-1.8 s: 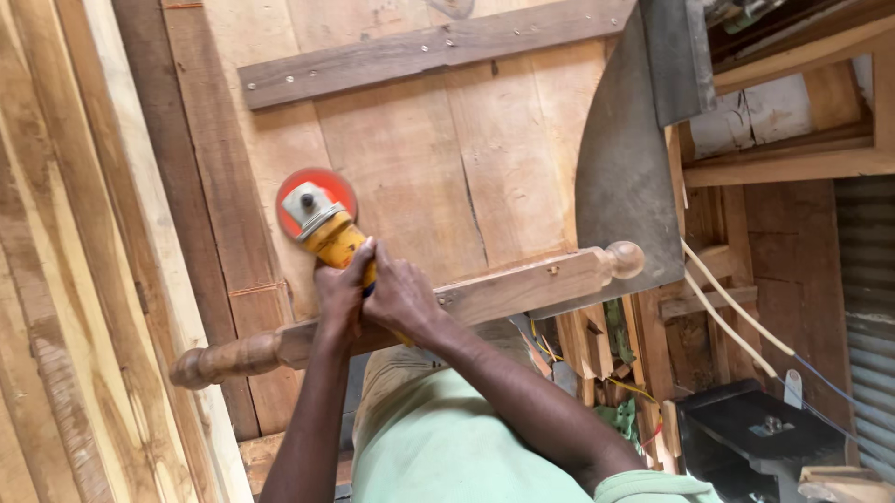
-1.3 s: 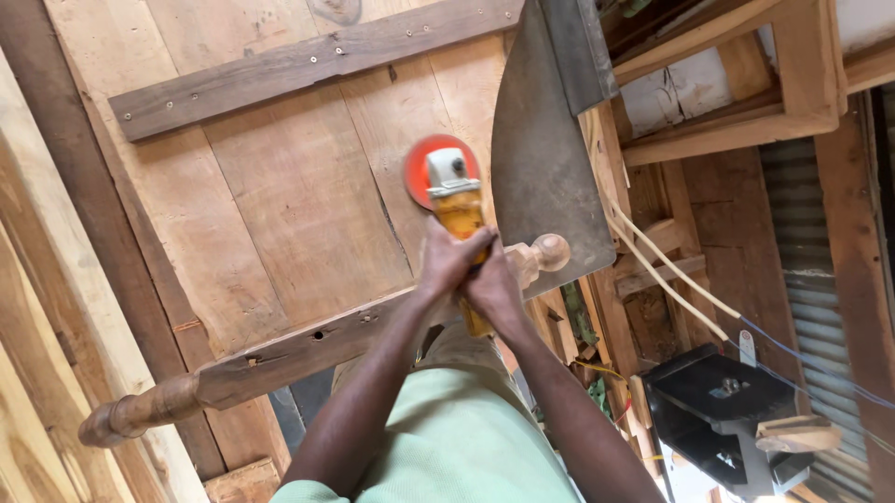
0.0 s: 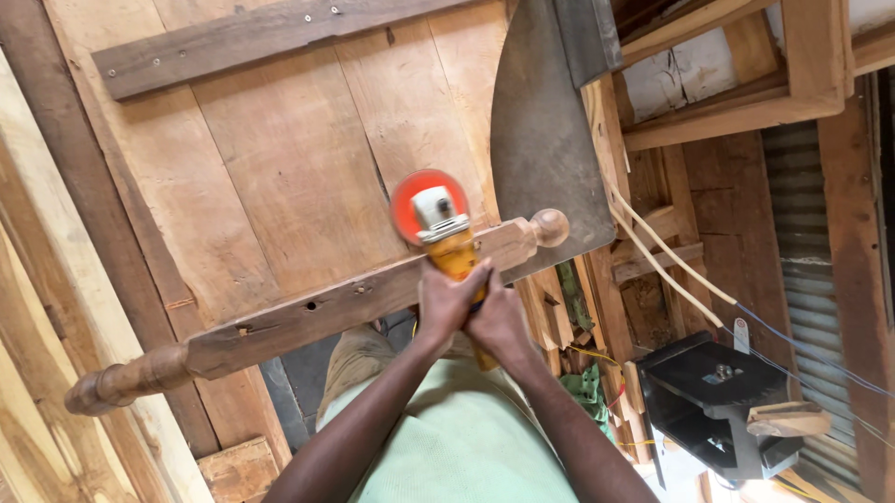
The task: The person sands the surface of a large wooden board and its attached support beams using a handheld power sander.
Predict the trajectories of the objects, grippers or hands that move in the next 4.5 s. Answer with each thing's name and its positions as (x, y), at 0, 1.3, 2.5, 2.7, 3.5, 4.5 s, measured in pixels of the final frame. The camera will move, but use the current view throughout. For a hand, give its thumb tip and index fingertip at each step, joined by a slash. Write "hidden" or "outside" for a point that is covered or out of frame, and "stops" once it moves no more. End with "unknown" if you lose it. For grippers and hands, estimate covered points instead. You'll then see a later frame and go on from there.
yellow power sander with red disc: (446, 243) (318, 286) (423, 250) (471, 234) (332, 244) (256, 245)
left hand: (486, 263)/(455, 254) (360, 288)/(364, 292) (469, 264)/(456, 266) (511, 254)/(483, 248) (377, 247)/(371, 249) (281, 306)/(238, 264)
right hand: (455, 301)/(482, 274) (359, 329)/(368, 289) (450, 306)/(469, 269) (480, 294)/(504, 263) (379, 293)/(388, 250) (274, 325)/(305, 285)

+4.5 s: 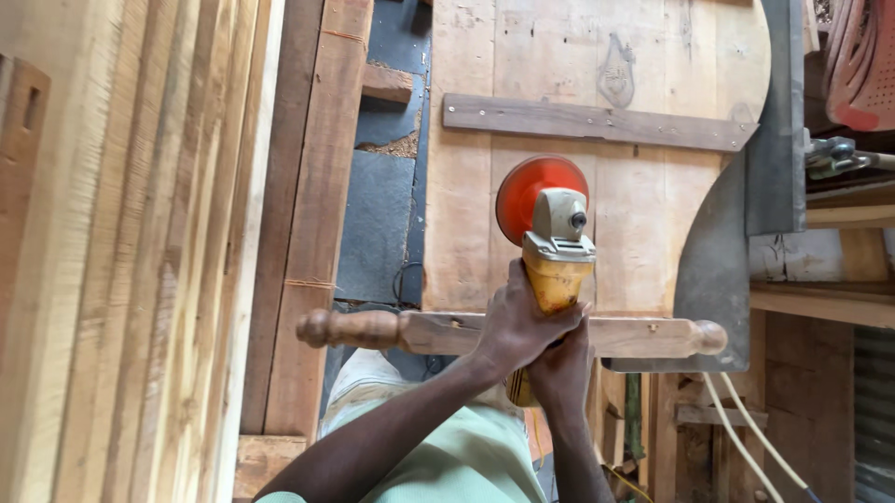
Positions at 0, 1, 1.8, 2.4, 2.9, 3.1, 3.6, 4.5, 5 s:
yellow power sander with red disc: (554, 263) (418, 191) (429, 169) (511, 94) (471, 43) (490, 46) (526, 36) (557, 34) (479, 6)
left hand: (585, 312)/(536, 271) (430, 224)/(396, 193) (386, 214)/(395, 168) (515, 102)/(497, 90) (498, 51)/(483, 59) (520, 51)/(505, 56) (546, 46)/(523, 42) (571, 49)/(539, 51) (506, 14)/(494, 25)
right hand: (529, 328)/(559, 306) (385, 261)/(422, 245) (330, 209)/(409, 224) (460, 152)/(506, 150) (471, 91)/(494, 77) (489, 91)/(510, 85) (503, 73)/(535, 71) (526, 68)/(556, 68) (478, 53)/(504, 39)

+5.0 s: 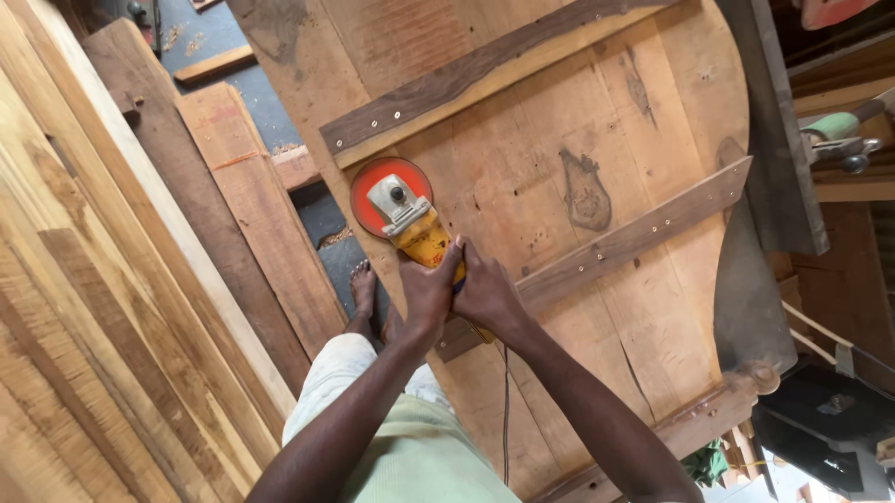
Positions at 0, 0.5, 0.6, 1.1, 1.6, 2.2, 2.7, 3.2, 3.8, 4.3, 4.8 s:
yellow power sander with red disc: (415, 228) (527, 175) (530, 178) (422, 281) (529, 230) (446, 228) (653, 115) (569, 135) (583, 149) (636, 122) (699, 98)
left hand: (456, 241)/(443, 239) (560, 203)/(526, 193) (561, 205)/(523, 190) (467, 294)/(442, 286) (561, 263)/(532, 250) (494, 236)/(470, 229) (690, 141)/(666, 142) (617, 153)/(595, 153) (630, 163)/(587, 155) (683, 140)/(632, 131) (739, 123)/(688, 121)
right hand: (444, 287)/(459, 242) (520, 234)/(546, 207) (519, 236)/(547, 209) (454, 333)/(468, 299) (523, 289)/(545, 268) (481, 283)/(492, 238) (640, 165)/(662, 147) (583, 196)/(595, 177) (608, 200)/(615, 173) (649, 176)/(662, 149) (687, 152)/(705, 136)

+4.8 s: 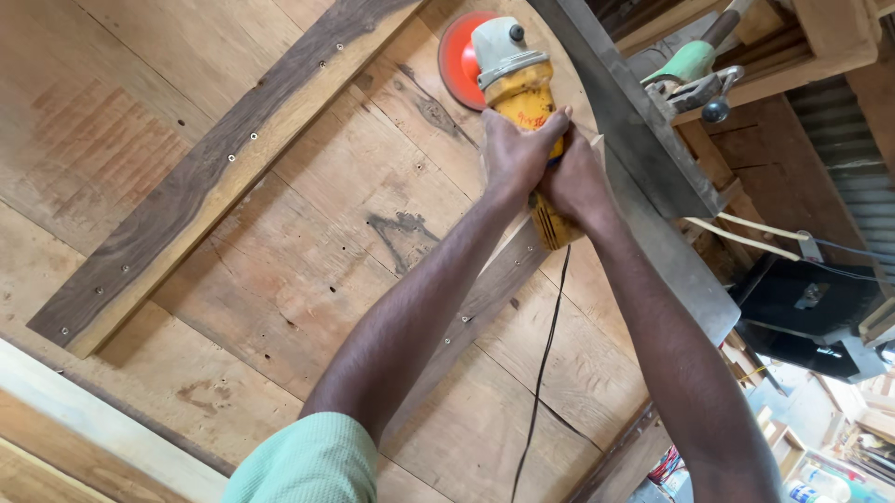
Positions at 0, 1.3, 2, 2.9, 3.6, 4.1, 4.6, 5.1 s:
yellow power sander with red disc: (516, 92) (534, 116) (339, 358) (365, 377) (389, 381) (325, 402) (287, 439) (389, 390)
left hand: (567, 114)/(517, 121) (584, 139)/(549, 130) (389, 353)/(368, 348) (420, 384)/(401, 376) (438, 397)/(430, 395) (374, 416)/(359, 403) (334, 448)/(316, 434) (439, 413)/(414, 399)
right hand: (527, 159)/(546, 128) (545, 180)/(566, 156) (407, 398)/(405, 351) (420, 429)/(427, 380) (426, 441)/(436, 392) (376, 441)/(384, 392) (350, 481)/(351, 419) (432, 448)/(441, 405)

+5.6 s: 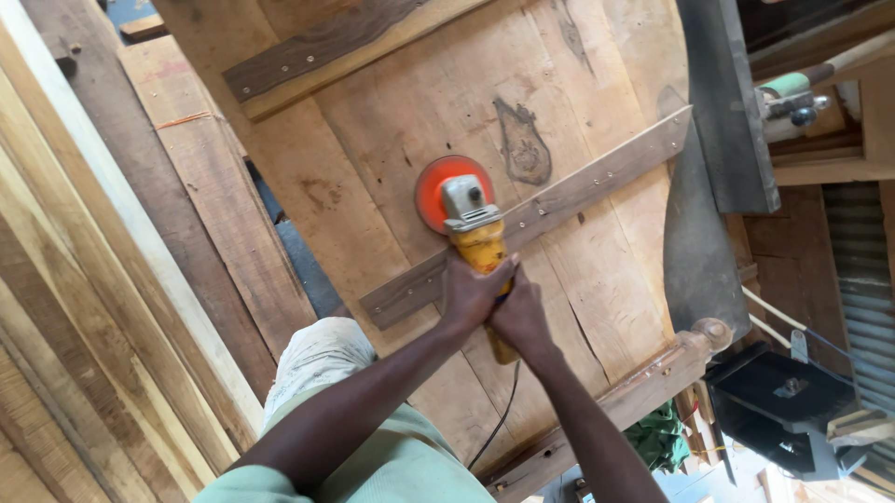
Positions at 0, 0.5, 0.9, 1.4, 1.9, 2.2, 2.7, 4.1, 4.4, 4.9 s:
yellow power sander with red disc: (475, 233) (422, 265) (541, 190) (397, 248) (551, 162) (513, 198) (513, 202) (546, 144) (647, 91) (622, 67)
left hand: (517, 256)/(495, 250) (471, 277)/(455, 278) (576, 218)/(539, 210) (445, 259)/(424, 260) (585, 191)/(547, 182) (555, 221)/(521, 212) (558, 228)/(538, 229) (591, 164)/(557, 154) (682, 114)/(659, 106) (670, 87)/(658, 84)
right hand: (482, 294)/(505, 263) (451, 322)/(464, 284) (532, 258)/(556, 228) (428, 305)/(441, 271) (544, 226)/(563, 207) (515, 260)/(535, 235) (520, 270)/(539, 243) (547, 207)/(560, 200) (628, 146)/(645, 135) (613, 134)/(631, 117)

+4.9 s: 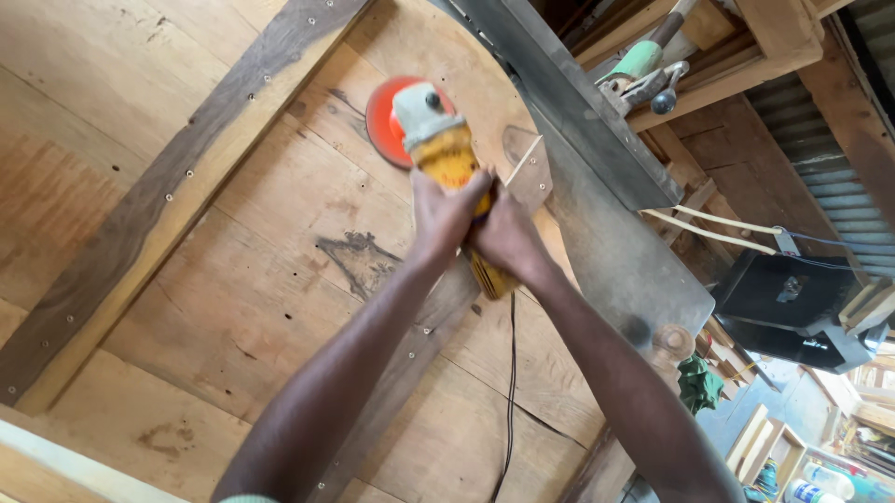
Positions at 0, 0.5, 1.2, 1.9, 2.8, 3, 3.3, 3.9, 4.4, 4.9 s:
yellow power sander with red disc: (441, 149) (459, 77) (451, 99) (464, 64) (433, 152) (391, 228) (444, 197) (403, 266) (290, 419) (417, 295)
left hand: (493, 168)/(482, 160) (503, 104)/(496, 109) (490, 126)/(484, 125) (501, 89)/(492, 95) (478, 179)/(470, 174) (444, 246)/(431, 240) (494, 220)/(470, 209) (448, 291)/(428, 280) (345, 417)/(323, 408) (460, 325)/(420, 316)
right hand: (469, 214)/(483, 181) (473, 151)/(489, 126) (454, 169)/(479, 139) (465, 134)/(487, 111) (443, 221)/(466, 184) (420, 297)/(444, 253) (467, 260)/(485, 236) (423, 331)/(445, 296) (355, 463)/(357, 402) (432, 366)/(450, 326)

